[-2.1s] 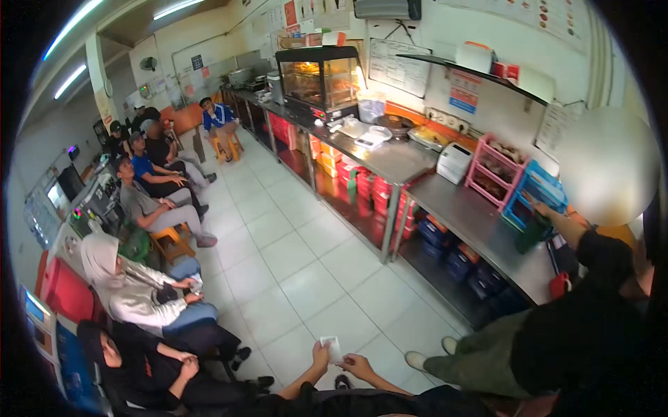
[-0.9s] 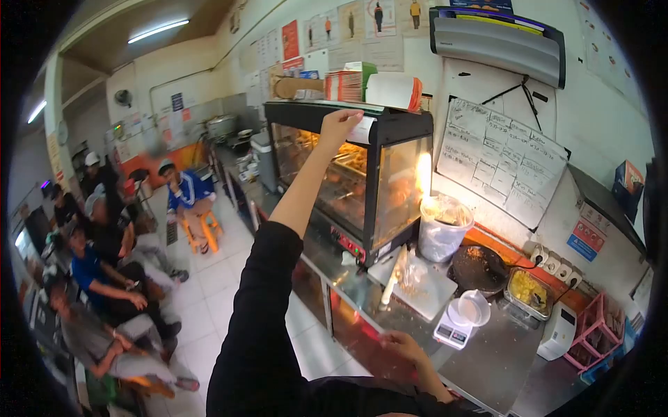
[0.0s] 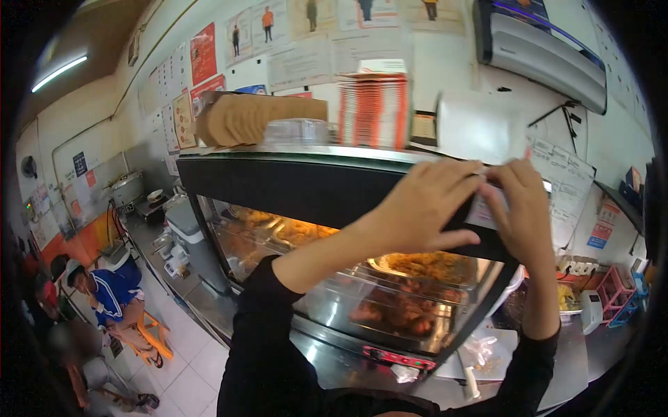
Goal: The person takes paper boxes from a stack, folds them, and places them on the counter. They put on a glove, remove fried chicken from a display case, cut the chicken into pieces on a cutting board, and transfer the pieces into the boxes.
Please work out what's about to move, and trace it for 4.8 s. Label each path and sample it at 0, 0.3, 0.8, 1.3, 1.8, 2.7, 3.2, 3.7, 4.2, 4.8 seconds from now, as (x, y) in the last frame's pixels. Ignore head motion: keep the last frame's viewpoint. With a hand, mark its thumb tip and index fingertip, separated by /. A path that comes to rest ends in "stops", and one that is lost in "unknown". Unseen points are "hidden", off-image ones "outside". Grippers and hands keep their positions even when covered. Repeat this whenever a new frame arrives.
white paper receipt: (484, 208) (469, 204) (470, 201) hidden hidden hidden hidden (475, 200) stops
brown paper box: hidden hidden hidden hidden hidden (201, 126) (185, 124) (286, 146) hidden (573, 374)
left hand: (470, 238)/(480, 186) (272, 154)/(250, 115) (228, 116)/(212, 102) (218, 130)/(200, 117) (234, 167)/(226, 163) (262, 147)/(238, 124) (274, 150)/(255, 130) (199, 249)/(233, 155) outside (551, 392)/(554, 361)
right hand: (490, 192)/(498, 180) (452, 182)/(468, 177) (443, 164)/(461, 159) (233, 99)/(211, 102) (210, 128)/(200, 130) (225, 121)/(222, 120) (184, 117)/(177, 114) (188, 128)/(201, 49) outside (580, 362)/(578, 361)

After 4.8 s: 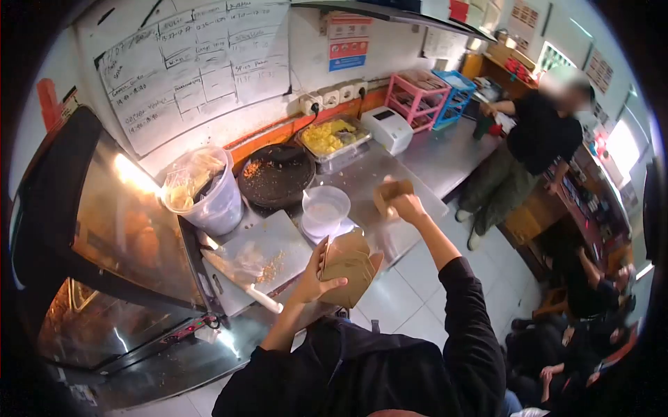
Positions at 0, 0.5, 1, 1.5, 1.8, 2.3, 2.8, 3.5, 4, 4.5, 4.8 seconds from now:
brown paper box: (394, 196) (379, 141) stops
brown paper box: hidden hidden (416, 196) (405, 181) (402, 162) stops
brown paper box: hidden hidden hidden hidden hidden (389, 185) (357, 164) stops
brown paper box: (347, 269) (369, 217) (410, 201) (382, 216) (384, 206) (382, 205) (379, 192) (382, 188) stops
left hand: (347, 286)/(327, 240) (383, 213)/(349, 188) (432, 192)/(396, 175) (410, 216)/(371, 202) (409, 209)/(375, 190) (403, 212)/(371, 192) (391, 203)/(365, 181) (231, 267)/(226, 265) (268, 264)/(263, 259) (270, 264)/(266, 258) (264, 269)/(259, 267)
right hand: (394, 203)/(391, 202) (387, 182)/(383, 187) (435, 166)/(437, 171) (428, 183)/(424, 181) (412, 171)/(406, 163) (384, 165)/(380, 165) (348, 155)/(343, 154) (297, 241)/(283, 241) (262, 238)/(261, 240) (256, 270)/(249, 267) (256, 239)/(241, 252)

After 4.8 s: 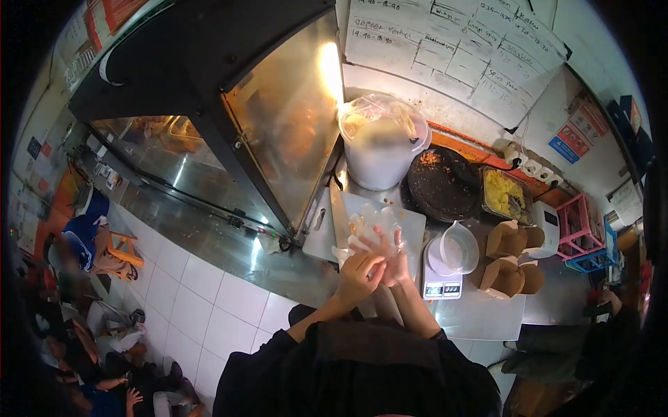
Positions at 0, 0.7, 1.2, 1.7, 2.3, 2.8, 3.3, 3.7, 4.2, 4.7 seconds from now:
large knife with a white handle: (339, 221) (340, 229) (407, 261) (360, 247) (374, 268) (380, 259) (354, 243) (351, 267) (361, 251) (368, 227)
left hand: (383, 265)/(382, 260) (343, 274)/(346, 270) (303, 258)/(307, 256) (309, 265)/(312, 263) (306, 262)/(310, 261) (302, 259)/(305, 257) (299, 254)/(302, 252) (303, 257)/(306, 254) (315, 263)/(318, 260) (314, 263)/(316, 259)
right hand: (398, 232)/(374, 226) (346, 273)/(356, 257) (397, 286)/(408, 275) (351, 288)/(364, 276) (359, 303)/(371, 299) (361, 290)/(373, 284) (351, 280)/(360, 274) (374, 299)/(377, 287) (391, 282)/(390, 266) (393, 251)/(393, 240)

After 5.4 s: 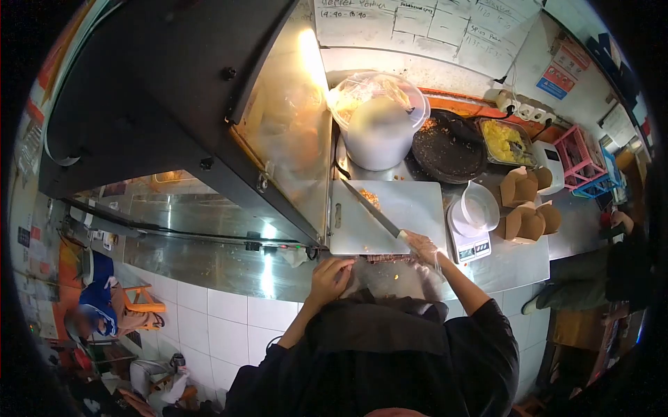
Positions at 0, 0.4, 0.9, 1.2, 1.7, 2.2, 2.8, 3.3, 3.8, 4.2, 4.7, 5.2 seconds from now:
large knife with a white handle: (378, 215) (377, 226) (359, 230) (357, 231) (346, 249) (345, 236) (346, 244) (339, 238) (349, 232) (347, 267) stops
left hand: (350, 268)/(351, 262) (373, 263)/(380, 268) (366, 277)/(362, 264) (359, 278)/(354, 266) (337, 286)/(331, 269) (328, 286)/(311, 266) (327, 295)/(306, 275) (344, 285)/(326, 272) (361, 279)/(338, 268) (321, 298)/(315, 289) (122, 275)/(113, 265) (93, 207)/(78, 198)
right hand: (404, 242)/(401, 232) (387, 255)/(377, 259) (386, 249)/(376, 234) (379, 217)/(359, 212) (381, 189)/(373, 184) (373, 251)/(355, 240) (374, 194)/(376, 191) (382, 198)/(381, 195) (382, 203)/(382, 196) (382, 199)/(386, 194) (371, 252)/(388, 236) (156, 254)/(151, 259)

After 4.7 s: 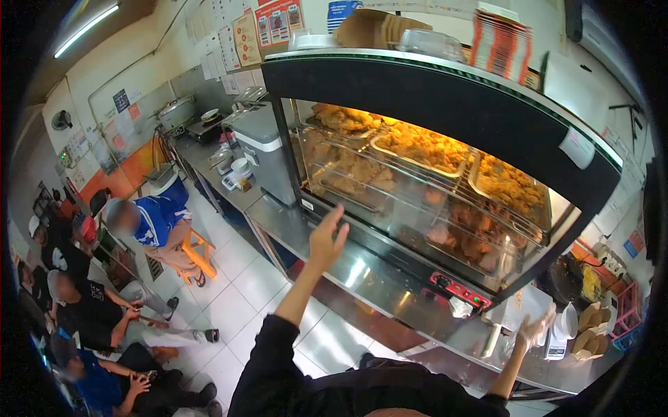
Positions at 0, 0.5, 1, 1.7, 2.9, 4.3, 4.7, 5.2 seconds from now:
sliding glass door: (350, 167) (348, 160) (406, 194) (426, 192) (439, 219) (432, 202) (445, 218) (440, 227)
fried chicken piece: hidden hidden hidden hidden (408, 237) hidden hidden (527, 317)
left hand: (347, 226)/(341, 209) (337, 144)/(329, 121) (368, 177)/(368, 149) (372, 193)/(375, 166) (404, 204)/(409, 189) (377, 162)/(383, 159) (402, 208)/(414, 195) (410, 206)/(415, 195)
right hand: (531, 316)/(551, 304) (428, 237)/(444, 237) (289, 138)/(288, 127) (366, 110)/(380, 106) (395, 205)/(406, 198) (314, 114)/(317, 104) (314, 113)/(320, 105) (411, 246)/(425, 229)

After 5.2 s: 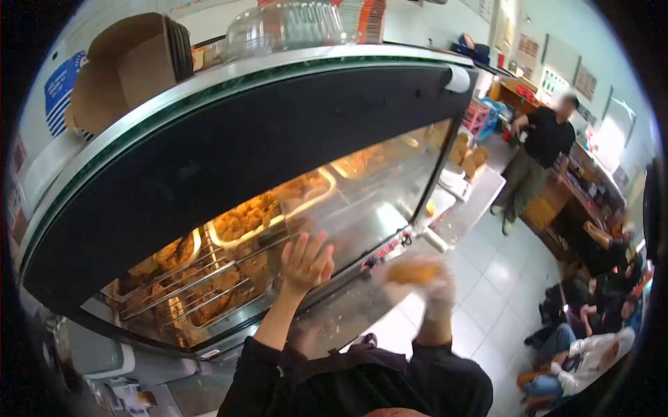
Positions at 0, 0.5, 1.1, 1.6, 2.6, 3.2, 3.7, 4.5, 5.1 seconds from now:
sliding glass door: (329, 235) (325, 232) (323, 220) (338, 229) (340, 219) (321, 230) (308, 233) (314, 229) (328, 225)
fried chicken piece: (411, 273) hidden hidden (430, 208) stops
fried chicken piece: hidden hidden hidden hidden (443, 225) (437, 201) hidden hidden hidden
fried chicken piece: hidden hidden hidden hidden hidden hidden hidden (132, 271) (176, 310)
left hand: (328, 257)/(330, 245) (323, 246)/(324, 238) (328, 256)/(330, 241) (332, 264)/(337, 252) (325, 255)/(323, 245) (326, 247)/(327, 234) (329, 258)/(333, 240) (313, 253)/(327, 239) (328, 270)/(328, 255)
right hand: (421, 284)/(408, 261) (433, 202)/(437, 196) (283, 315)/(254, 290) (150, 218)/(146, 202) (454, 226)/(435, 221) (425, 195)/(428, 190) (383, 272)/(384, 255) (125, 263)/(120, 238) (165, 273)/(159, 286)

